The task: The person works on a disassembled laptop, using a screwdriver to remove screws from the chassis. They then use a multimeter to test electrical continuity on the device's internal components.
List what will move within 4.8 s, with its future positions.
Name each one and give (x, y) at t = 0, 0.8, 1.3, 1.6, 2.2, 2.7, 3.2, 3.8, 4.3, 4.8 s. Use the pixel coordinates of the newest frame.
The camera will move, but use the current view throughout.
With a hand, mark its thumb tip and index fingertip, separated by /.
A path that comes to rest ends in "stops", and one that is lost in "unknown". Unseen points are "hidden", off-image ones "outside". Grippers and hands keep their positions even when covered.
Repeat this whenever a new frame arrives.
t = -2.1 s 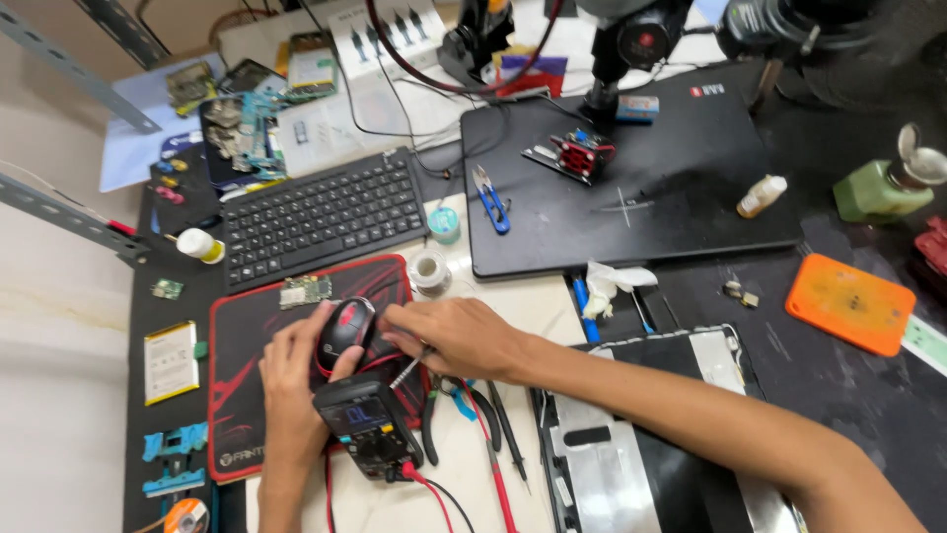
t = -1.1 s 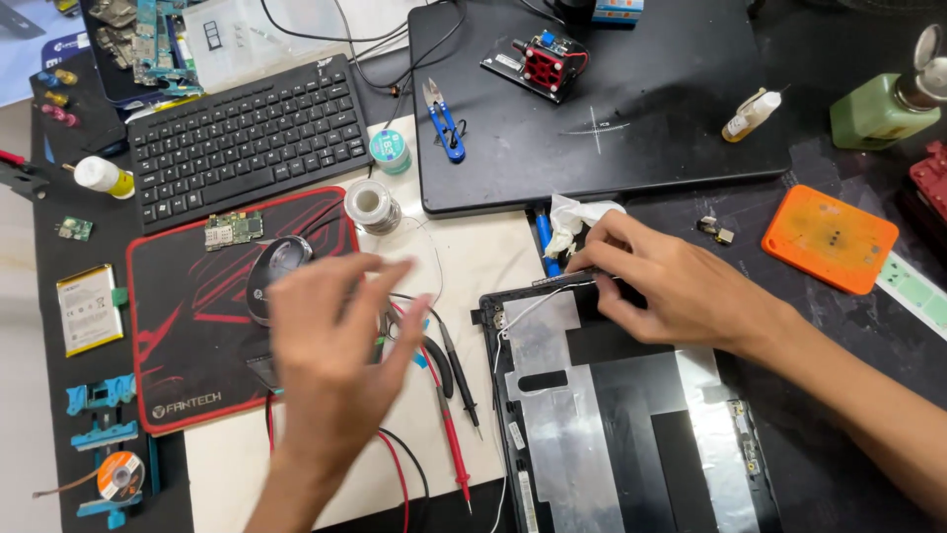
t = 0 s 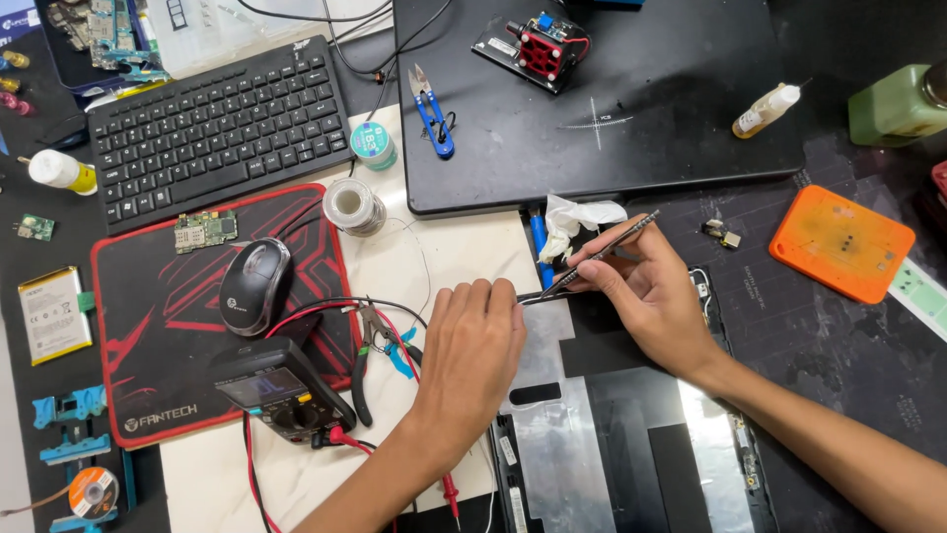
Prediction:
thin metal precision tool: (598, 256) (597, 264) (601, 263) (602, 264) (592, 287) (590, 281) (593, 280) (552, 341) (533, 351) (529, 354)
black laptop lid with foil lining: (624, 410) (620, 406) (623, 407) (624, 408) (627, 412) (611, 418) (612, 422) (607, 430) (599, 422) (600, 418)
thin white antenna cable: (530, 301) (533, 302) (526, 303) (527, 303) (524, 304) (497, 317) (501, 311) (485, 312) stops
left hand: (518, 311)/(508, 311) (501, 330)/(521, 297) (487, 344)/(503, 318) (493, 356)/(511, 330) (491, 358)/(509, 306) (482, 384)/(496, 322) (474, 369)/(487, 313) (467, 336)/(471, 316) (474, 326)/(472, 307) (473, 320)/(472, 307)
right hand: (590, 268)/(589, 249) (586, 275)/(588, 259) (587, 276)/(589, 260) (586, 277)/(589, 262) (576, 301)/(584, 286) (577, 294)/(583, 276) (577, 294)/(582, 277) (557, 336)/(524, 317) (533, 349)/(501, 306) (532, 346)/(495, 303)

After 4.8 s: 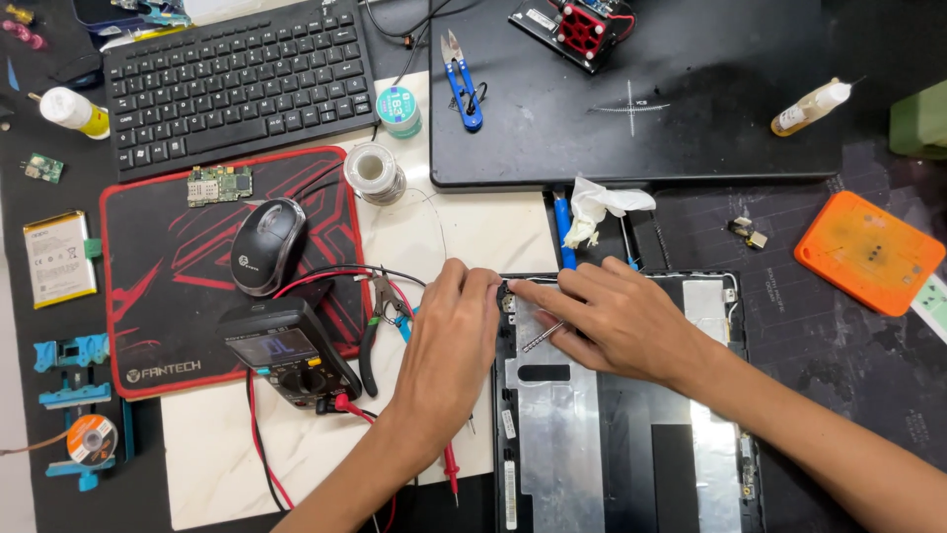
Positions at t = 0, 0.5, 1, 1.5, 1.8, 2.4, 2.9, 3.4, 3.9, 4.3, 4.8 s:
left hand: (492, 296)/(493, 282) (490, 280)/(489, 284) (502, 276)/(500, 285) (504, 294)/(497, 296) (494, 278)/(486, 280) (494, 316)/(500, 299) (475, 344)/(494, 281) (479, 341)/(491, 292) (482, 323)/(484, 302) (485, 312)/(489, 294) (473, 327)/(487, 305)
right hand: (548, 326)/(516, 280) (547, 327)/(515, 278) (547, 326)/(520, 279) (547, 325)/(519, 278) (547, 328)/(518, 279) (548, 330)/(518, 278) (547, 329)/(517, 279) (550, 337)/(510, 283) (542, 325)/(509, 283) (543, 324)/(508, 284) (548, 330)/(508, 297)

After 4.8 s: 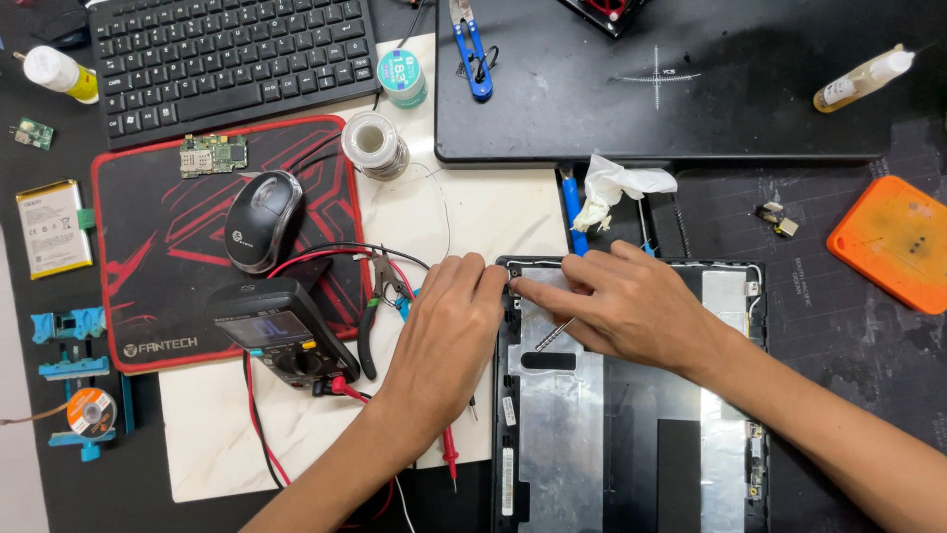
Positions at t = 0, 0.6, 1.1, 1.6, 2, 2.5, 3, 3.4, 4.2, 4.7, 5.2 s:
thin metal precision tool: (559, 332) (542, 324) (549, 322) (549, 323) (549, 321) (545, 323) (544, 325) (544, 325) (543, 324) (576, 315) (844, 388)
black laptop lid with foil lining: (632, 400) (632, 400) (635, 402) (636, 400) (639, 399) (636, 400) (636, 402) (636, 402) (638, 404) (648, 419) (688, 421)
thin white antenna cable: (512, 271) (505, 271) (510, 287) (512, 293) (514, 288) (512, 284) (506, 290) (501, 289) (498, 289) (520, 276) (575, 257)
left hand: (479, 314)/(494, 291) (492, 299)/(492, 289) (497, 306)/(496, 288) (503, 322)/(499, 307) (501, 316)/(498, 303) (500, 299)/(494, 293) (495, 289)/(486, 287) (490, 287)/(479, 280) (498, 327)/(487, 306) (502, 347)/(494, 313) (581, 436)/(582, 392)
right hand: (559, 317)/(517, 282) (551, 316)/(512, 282) (549, 304)/(528, 276) (554, 308)/(528, 283) (551, 307)/(530, 282) (550, 309)/(528, 282) (549, 308)/(517, 284) (549, 309)/(512, 287) (557, 306)/(513, 285) (580, 298)/(547, 263) (824, 395)/(836, 367)

